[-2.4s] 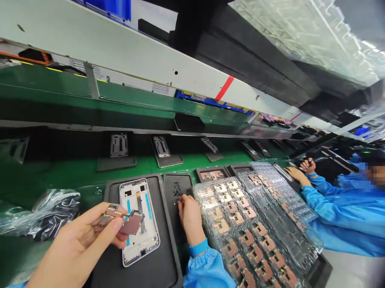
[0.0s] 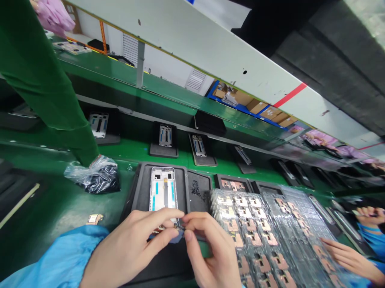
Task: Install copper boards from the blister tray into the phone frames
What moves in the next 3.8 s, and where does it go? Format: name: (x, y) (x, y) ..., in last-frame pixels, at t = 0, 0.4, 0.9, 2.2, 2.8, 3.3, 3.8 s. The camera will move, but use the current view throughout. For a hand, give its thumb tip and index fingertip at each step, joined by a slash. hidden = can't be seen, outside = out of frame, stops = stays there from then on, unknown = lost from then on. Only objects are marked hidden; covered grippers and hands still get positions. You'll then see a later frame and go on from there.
copper circuit board: (173, 232) (170, 229) (170, 227) (207, 219) (174, 169) (160, 173) (160, 173)
left hand: (175, 227)/(184, 217) (173, 228)/(178, 229) (171, 226)/(177, 227) (201, 206)/(198, 218) (169, 228)/(185, 209) unknown
right hand: (189, 231)/(183, 237) (185, 229)/(179, 235) (182, 225)/(178, 230) (209, 227)/(209, 212) (177, 173)/(170, 170) (165, 177)/(156, 177) (168, 178)/(155, 174)

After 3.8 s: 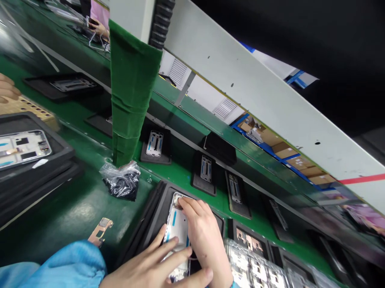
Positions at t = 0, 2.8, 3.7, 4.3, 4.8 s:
copper circuit board: hidden outside (183, 242) (183, 264) (183, 267)
right hand: (187, 211)/(175, 201) outside (215, 245)/(211, 248) (202, 272)/(194, 279) (201, 269)/(194, 276)

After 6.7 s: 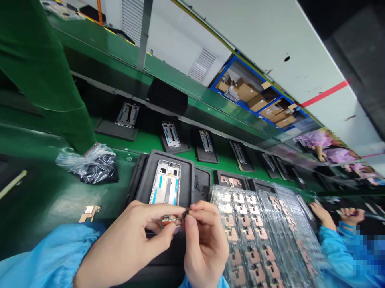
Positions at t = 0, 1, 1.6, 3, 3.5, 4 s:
copper circuit board: (174, 221) (182, 225) (179, 229) (168, 170) stops
left hand: (176, 222)/(187, 211) (175, 228)/(186, 215) (181, 227)/(185, 214) (170, 236)/(192, 212) (171, 233)/(193, 210) unknown
right hand: (192, 216)/(187, 218) (198, 214)/(189, 219) (197, 216)/(188, 222) (170, 175)/(164, 168) stops

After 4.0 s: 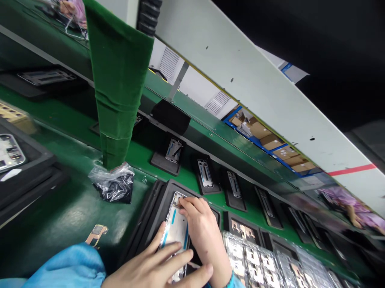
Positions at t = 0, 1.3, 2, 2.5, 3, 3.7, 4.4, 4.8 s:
copper circuit board: hidden hidden hidden hidden outside (228, 282) (187, 235) (197, 253)
black foam tray with phone frame: (177, 234) (252, 199) hidden hidden hidden hidden hidden hidden
black foam tray with phone frame: hidden (163, 186) (261, 254) (142, 245) (151, 236) (169, 252) stops
black foam tray with phone frame: (206, 174) (206, 174) (213, 182) (221, 192) stops
right hand: (183, 209)/(176, 201) (229, 190)/(233, 188) outside outside outside (231, 278)/(222, 279) (199, 227)/(200, 233) (225, 260)/(215, 270)

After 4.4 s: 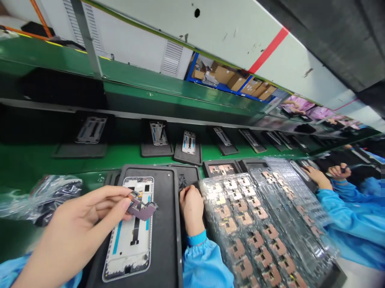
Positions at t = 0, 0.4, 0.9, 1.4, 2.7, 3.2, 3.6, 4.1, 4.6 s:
copper circuit board: (140, 207) (146, 220) (145, 227) (144, 231) hidden hidden hidden (150, 265) (119, 269)
black foam tray with phone frame: (188, 147) (188, 147) (188, 147) (188, 147) (196, 145) (201, 141) (209, 142) (201, 140) (201, 140)
left hand: (130, 197)/(128, 194) (141, 201)/(146, 199) (137, 212)/(149, 207) (137, 215)/(153, 213) (193, 159)/(194, 154) (219, 169)/(218, 164) (231, 165)/(226, 160) (156, 269)/(158, 241) (123, 261)/(135, 251)
right hand: (182, 187)/(185, 190) (182, 208)/(179, 220) (159, 219)/(159, 227) (157, 225)/(157, 232) unknown

